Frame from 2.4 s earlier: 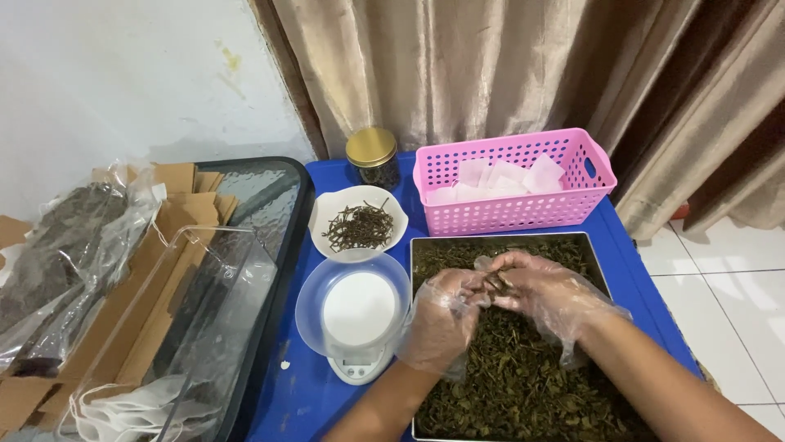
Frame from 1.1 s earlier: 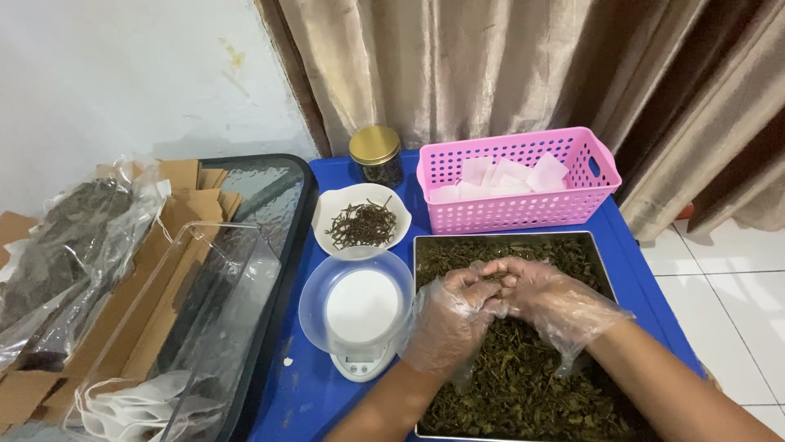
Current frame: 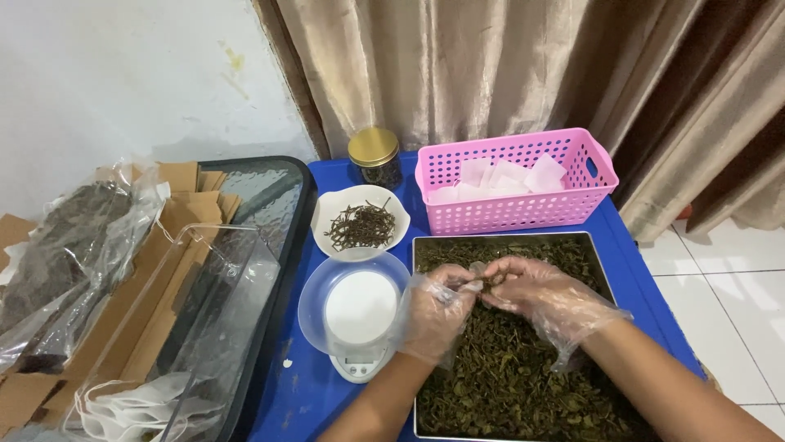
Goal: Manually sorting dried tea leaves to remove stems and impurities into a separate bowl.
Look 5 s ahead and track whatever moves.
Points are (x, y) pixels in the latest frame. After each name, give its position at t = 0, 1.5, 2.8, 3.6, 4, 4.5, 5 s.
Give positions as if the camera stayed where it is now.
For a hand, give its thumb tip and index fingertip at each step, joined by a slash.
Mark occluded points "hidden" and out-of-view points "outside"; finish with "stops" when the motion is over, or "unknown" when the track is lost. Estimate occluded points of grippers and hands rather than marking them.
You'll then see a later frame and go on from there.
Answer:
small bunch of dried tea stems: (493, 281) (489, 285) (505, 259) hidden hidden hidden hidden
left hand: (483, 286)/(477, 279) (492, 290)/(486, 293) (489, 350)/(495, 313) (488, 349)/(485, 338) (466, 394)/(477, 323) (495, 371)/(482, 293) (497, 341)/(489, 294)
right hand: (495, 289)/(478, 273) (493, 288)/(489, 279) (502, 254)/(502, 250) (367, 210)/(348, 193) (475, 274)/(477, 282) (515, 300)/(494, 275) (521, 269)/(501, 252)

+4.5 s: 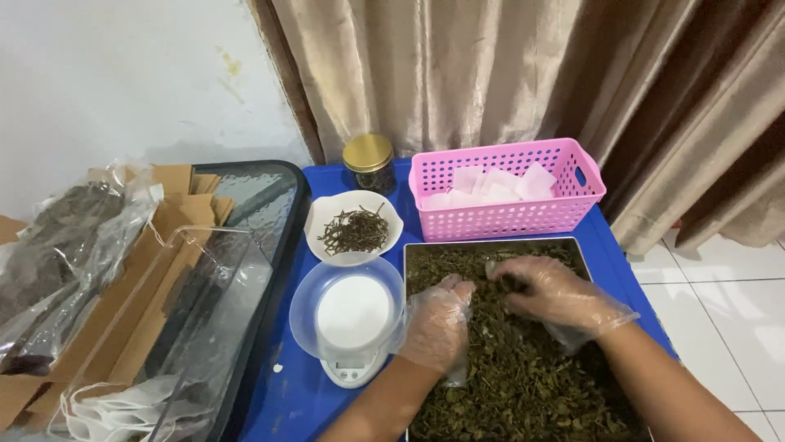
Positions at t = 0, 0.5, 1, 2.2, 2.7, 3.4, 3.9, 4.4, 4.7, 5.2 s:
small bunch of dried tea stems: hidden hidden hidden hidden hidden hidden (477, 293) (486, 293) (508, 260) hidden
left hand: (486, 375)/(473, 298) (488, 345)/(480, 299) (472, 388)/(466, 286) (468, 399)/(492, 302) (468, 395)/(489, 300) (469, 401)/(477, 316) (489, 297)/(463, 310) (482, 297)/(486, 295) (492, 370)/(484, 334) (468, 388)/(472, 321)
right hand: (505, 304)/(485, 280) (511, 274)/(492, 257) (495, 317)/(479, 282) (507, 268)/(498, 251) (495, 285)/(481, 283) (496, 283)/(490, 278) (486, 294)/(484, 300) (491, 290)/(481, 296) (513, 260)/(508, 260) (521, 249)/(511, 256)

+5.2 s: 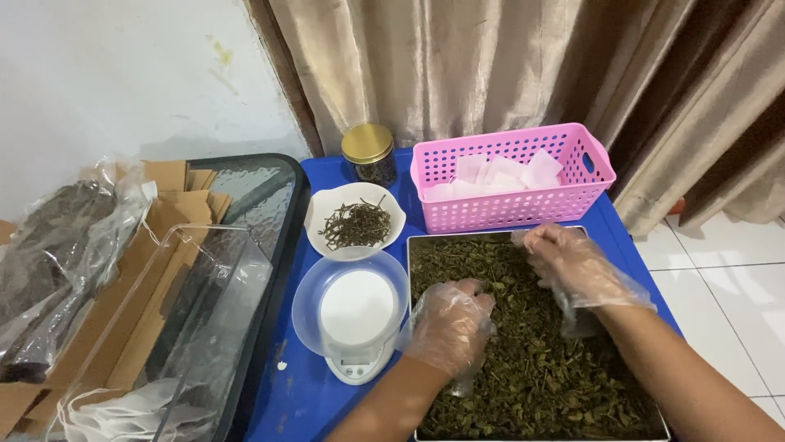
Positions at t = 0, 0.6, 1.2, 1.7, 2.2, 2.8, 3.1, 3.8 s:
small bunch of dried tea stems: hidden hidden (496, 281) (495, 302) (496, 292) (497, 291) (514, 261) (521, 258)
left hand: (476, 386)/(479, 316) (470, 402)/(473, 337) (515, 308)/(486, 302) (491, 393)/(483, 316) (500, 353)/(472, 323) (495, 299)/(495, 294) (491, 308)/(489, 301) (469, 400)/(491, 317)
right hand: (529, 241)/(519, 249) (516, 281)/(518, 263) (502, 283)/(506, 294) (502, 297)/(494, 303) (499, 294)/(498, 296) (499, 299)/(489, 294) (510, 264)/(495, 267) (522, 271)/(503, 254)

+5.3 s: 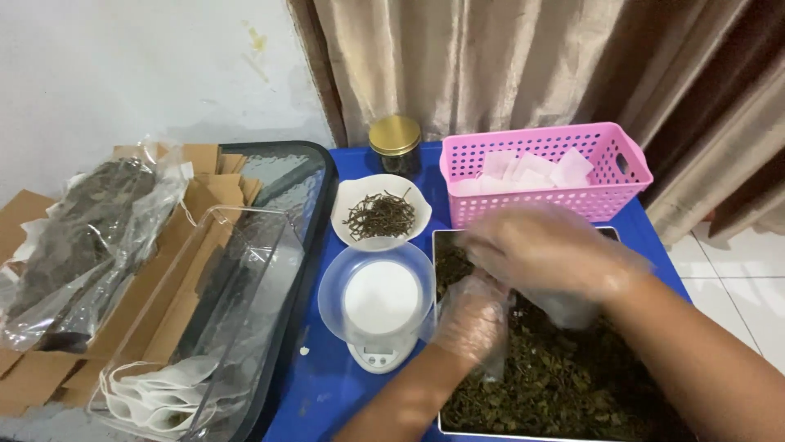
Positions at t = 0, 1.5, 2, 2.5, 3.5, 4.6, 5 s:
left hand: (534, 326)/(507, 282) (538, 364)/(550, 309) (540, 360)/(546, 336) (566, 361)/(508, 367) (506, 397)/(531, 311) (525, 299)/(520, 292) (510, 382)/(543, 322)
right hand: (462, 249)/(466, 251) (591, 315)/(575, 281) (568, 325)/(538, 302) (570, 291)/(558, 277) (577, 277)/(567, 271) (565, 300)/(551, 289) (575, 285)/(553, 277)

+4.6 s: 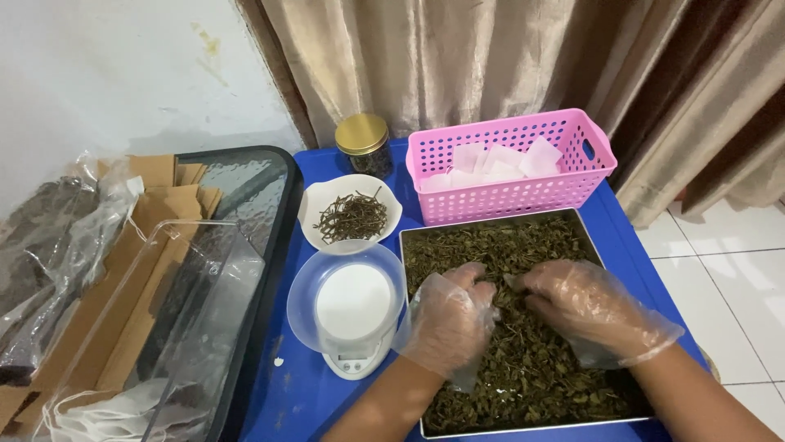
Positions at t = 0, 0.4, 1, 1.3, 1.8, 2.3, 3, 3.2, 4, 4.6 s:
small bunch of dried tea stems: hidden hidden hidden hidden (510, 297) (516, 296) (527, 280) (536, 265) (510, 302) (518, 282)
left hand: (489, 295)/(486, 288) (481, 380)/(512, 316) (475, 352)/(489, 311) (475, 379)/(487, 302) (524, 310)/(510, 284) (493, 294)/(491, 315) (489, 292)/(494, 280) (508, 359)/(507, 322) (503, 301)/(502, 300) (486, 296)/(500, 284)
right hand: (532, 293)/(518, 283) (539, 277)/(518, 270) (529, 312)/(505, 278) (527, 292)/(517, 288) (520, 298)/(508, 293) (525, 293)/(514, 291) (533, 279)/(532, 277) (537, 270)/(533, 264) (513, 316)/(501, 303) (518, 290)/(511, 280)

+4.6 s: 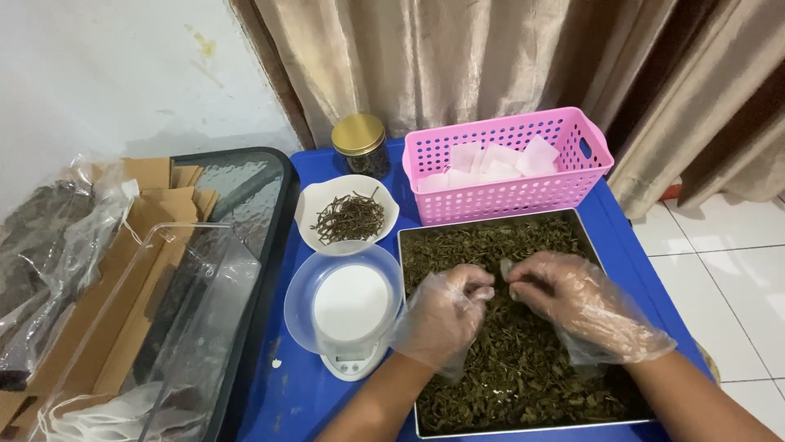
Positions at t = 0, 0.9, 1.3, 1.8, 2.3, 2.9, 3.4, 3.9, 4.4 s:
small bunch of dried tea stems: (513, 282) (538, 247) (537, 247) hidden hidden (517, 295) (518, 298) (520, 298) (513, 291)
left hand: (481, 296)/(495, 284) (520, 399)/(531, 332) (501, 345)/(510, 329) (491, 327)/(494, 302) (489, 319)/(491, 283) (520, 318)/(502, 293) (499, 313)/(495, 316) (481, 386)/(502, 299) (492, 317)/(490, 313)
right hand: (513, 290)/(506, 280) (547, 252)/(540, 247) (545, 248)/(537, 244) (545, 275)/(531, 274) (529, 292)/(523, 280) (525, 292)/(517, 291) (517, 286)/(517, 289) (519, 284)/(514, 289) (519, 299)/(514, 294)

